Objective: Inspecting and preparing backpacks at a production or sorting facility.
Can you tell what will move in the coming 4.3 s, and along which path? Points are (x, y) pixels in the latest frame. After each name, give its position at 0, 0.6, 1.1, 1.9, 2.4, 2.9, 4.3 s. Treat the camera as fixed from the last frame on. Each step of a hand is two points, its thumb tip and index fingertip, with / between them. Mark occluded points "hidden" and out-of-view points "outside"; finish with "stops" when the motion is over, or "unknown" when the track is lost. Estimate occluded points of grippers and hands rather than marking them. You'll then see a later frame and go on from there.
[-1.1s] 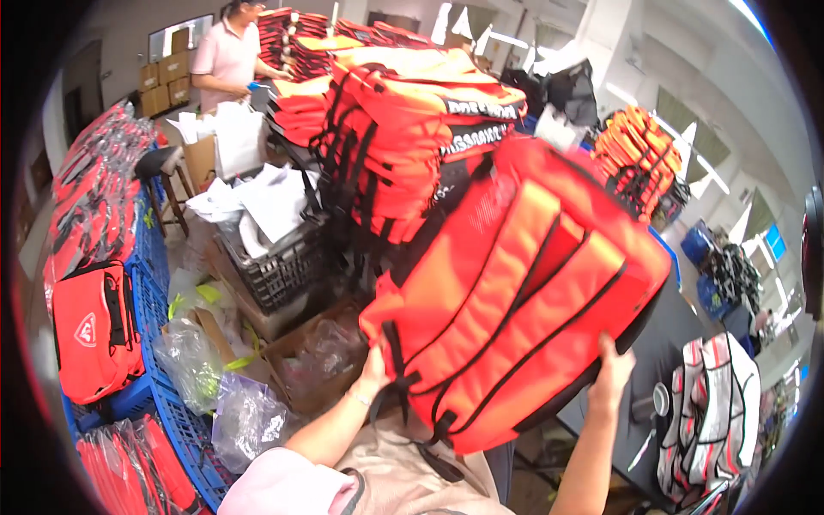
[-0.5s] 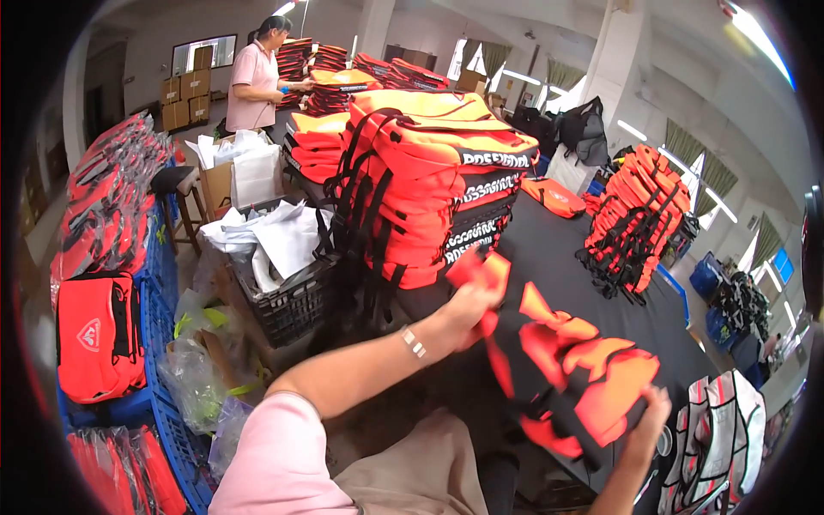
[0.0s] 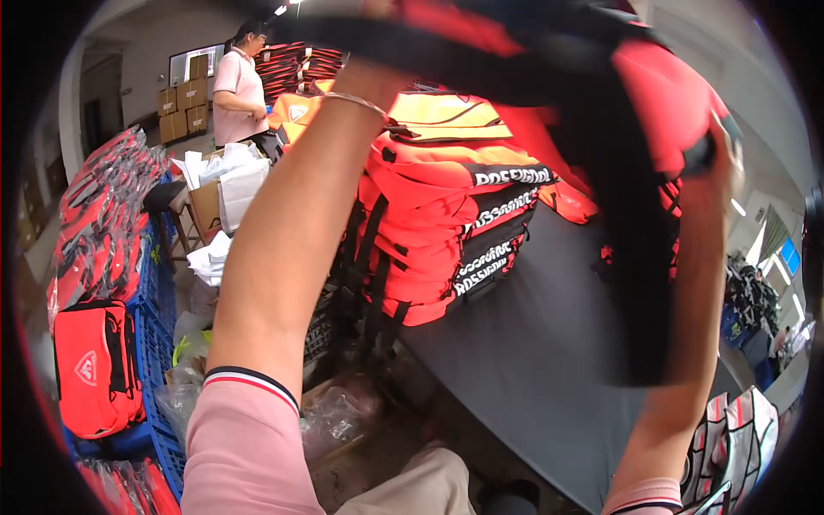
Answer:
orange backpack with black straps: (586, 84) (438, 130) (539, 165) stops
white and pink inside-out backpack: (757, 442) (757, 442) (757, 442) (751, 457) (750, 458) hidden (538, 370)
left hand: outside (355, 80)/(342, 82) unknown
right hand: (713, 120)/(713, 111) (511, 123)/(527, 119) (476, 210)/(508, 192) unknown

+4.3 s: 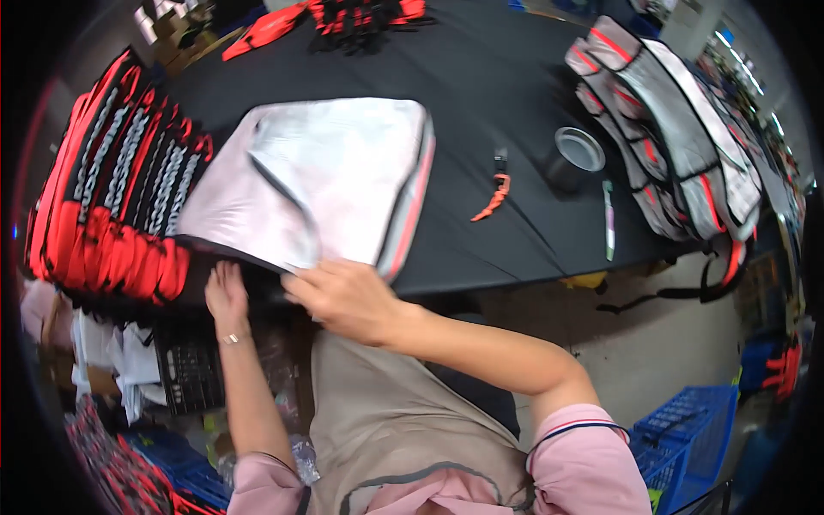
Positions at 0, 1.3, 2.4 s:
white and pink inside-out backpack: (319, 187) (222, 115) (225, 322)
thread snips with orange cord: (500, 182) (514, 198) hidden
left hand: (210, 270)/(217, 258) (168, 140)/(180, 120) (293, 329)/(300, 314)
right hand: (303, 299)/(297, 287) (522, 199)/(519, 183) (332, 302)/(330, 255)

